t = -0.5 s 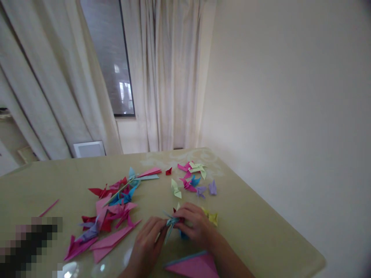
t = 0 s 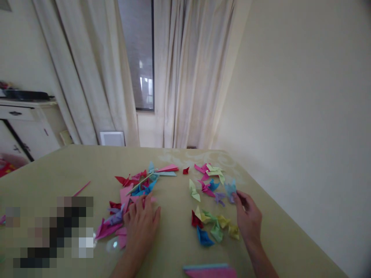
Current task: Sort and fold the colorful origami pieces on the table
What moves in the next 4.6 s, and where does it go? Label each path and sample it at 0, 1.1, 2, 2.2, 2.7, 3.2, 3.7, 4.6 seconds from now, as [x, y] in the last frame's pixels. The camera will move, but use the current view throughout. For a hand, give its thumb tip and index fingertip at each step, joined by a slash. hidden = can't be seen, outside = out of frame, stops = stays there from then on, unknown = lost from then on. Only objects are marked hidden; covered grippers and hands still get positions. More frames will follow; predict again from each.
light blue origami crane: [231, 189] [219, 189] stops
magenta origami crane: hidden [204, 209] [209, 191] [209, 191] [209, 191] [209, 191] [209, 191] hidden
light pink origami crane: [142, 201] [142, 201] [189, 220] [196, 216] [229, 196] stops
small red origami crane: [135, 219] [135, 219] [135, 219] [135, 219] [160, 223] [186, 227] [230, 205] [211, 196]
pink paper airplane: [122, 235] [122, 235] [122, 235] [122, 235] [122, 235] [122, 235] [146, 234] [176, 224]
left hand: [155, 207]/[152, 197] [169, 209]/[170, 203] [187, 230]/[186, 221] [183, 226]/[185, 213] [150, 215]/[158, 203] [189, 228]/[186, 224] [143, 234]/[145, 224] [171, 213]/[172, 215]
right hand: [232, 195]/[232, 192] [208, 211]/[207, 208] [197, 226]/[196, 211] [202, 218]/[199, 215] [230, 195]/[237, 184] [191, 231]/[187, 217] [223, 201]/[220, 196] [171, 215]/[172, 192]

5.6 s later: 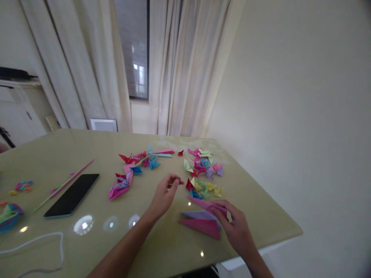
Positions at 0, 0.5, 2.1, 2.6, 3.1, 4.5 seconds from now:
pink paper airplane: [208, 206] [197, 229] stops
purple origami crane: [121, 185] hidden hidden hidden [155, 173] [201, 166]
long magenta origami piece: [117, 192] [113, 193] hidden hidden hidden [161, 192]
left hand: [178, 180]/[180, 181] [132, 175]/[133, 170] [150, 173]/[152, 165] [148, 177]/[142, 168] [159, 172]/[154, 162] [166, 190]/[162, 173]
right hand: [213, 207]/[209, 206] [206, 221]/[206, 211] unknown

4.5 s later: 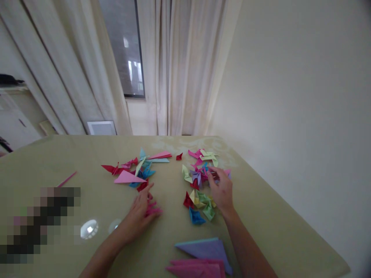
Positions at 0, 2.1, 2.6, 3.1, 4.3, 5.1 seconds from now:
long magenta origami piece: [153, 209] [212, 173] stops
light pink paper airplane: [128, 178] [128, 178] [137, 182] [134, 172] [193, 249] [193, 249]
red origami boat: [143, 186] [143, 186] [143, 186] [143, 186] [177, 211] hidden
blue origami boat: [136, 180] [136, 180] [136, 180] [136, 180] [136, 180] [170, 198]
left hand: [158, 208]/[154, 184] [125, 187]/[120, 176] [127, 189]/[129, 180] [130, 181]/[132, 179] [175, 211]/[179, 210] [166, 206]/[170, 203]

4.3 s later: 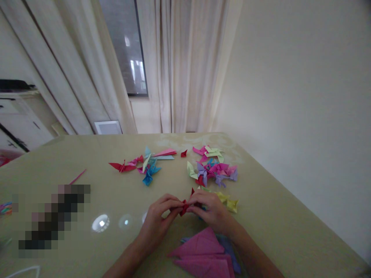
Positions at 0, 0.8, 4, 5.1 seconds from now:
blue origami boat: [148, 179] [175, 195] [204, 190] [204, 190]
light green paper airplane: [146, 163] [146, 163] [188, 186] [196, 247]
blue origami crane: [153, 168] [153, 168] [153, 168] [160, 173]
left hand: [181, 207]/[185, 206] [172, 202]/[176, 199] [172, 188]/[173, 185] [158, 182]/[158, 171]
right hand: [186, 208]/[184, 207] [195, 194]/[193, 183] [195, 181]/[195, 166] [191, 232]/[195, 223]

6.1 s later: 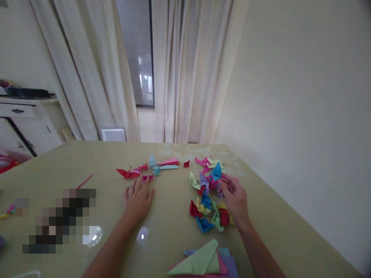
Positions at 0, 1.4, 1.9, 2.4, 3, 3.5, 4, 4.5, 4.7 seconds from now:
magenta origami boat: [148, 178] [135, 176] [168, 178] [193, 203] [202, 208] [206, 216] stops
light blue origami boat: [156, 170] [156, 170] [156, 170] [156, 170] [156, 170] [155, 169] [199, 183] [207, 187] [209, 200]
large red origami crane: [127, 174] [127, 174] [127, 174] [127, 174] [127, 174] [127, 174] [127, 174] [133, 174] [135, 174]
left hand: [149, 189]/[148, 178] [146, 188]/[139, 182] [164, 192]/[171, 184] [188, 217]/[190, 215] [164, 197]/[173, 190] [161, 178]/[161, 172] [192, 189]/[196, 185] [137, 168]/[134, 161] [132, 175]/[134, 176]

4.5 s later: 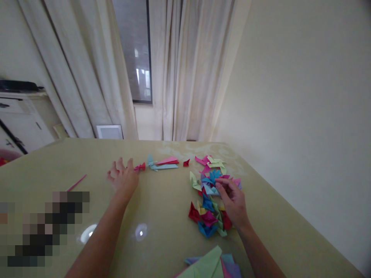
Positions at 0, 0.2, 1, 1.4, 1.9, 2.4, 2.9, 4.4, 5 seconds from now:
light blue origami boat: [210, 190] [212, 204] [212, 204] [212, 204] [212, 204] [212, 204] [212, 204] hidden hidden
large red origami crane: [129, 175] [132, 175] [189, 177] [229, 162] [222, 172] stops
small pink origami crane: [134, 170] [134, 170] [134, 170] [141, 178] [151, 189] [192, 177] [211, 185] hidden hidden
small crimson origami boat: [142, 167] [142, 167] [142, 167] [142, 167] [153, 179] [154, 180] [154, 180] [201, 191] hidden
left hand: [134, 169]/[131, 161] [128, 176]/[131, 176] [177, 165]/[178, 160] [141, 175]/[136, 169] [150, 187]/[150, 189] [192, 180]/[192, 180] [152, 183]/[156, 179] [205, 206]/[205, 195] [208, 211]/[207, 198]
right hand: [217, 184]/[215, 181] [214, 185]/[213, 182] [195, 168]/[193, 165] [233, 159]/[233, 156] [230, 156]/[229, 158] [188, 179]/[188, 176] [215, 181]/[213, 185] [211, 195]/[206, 192] [216, 195]/[207, 192]

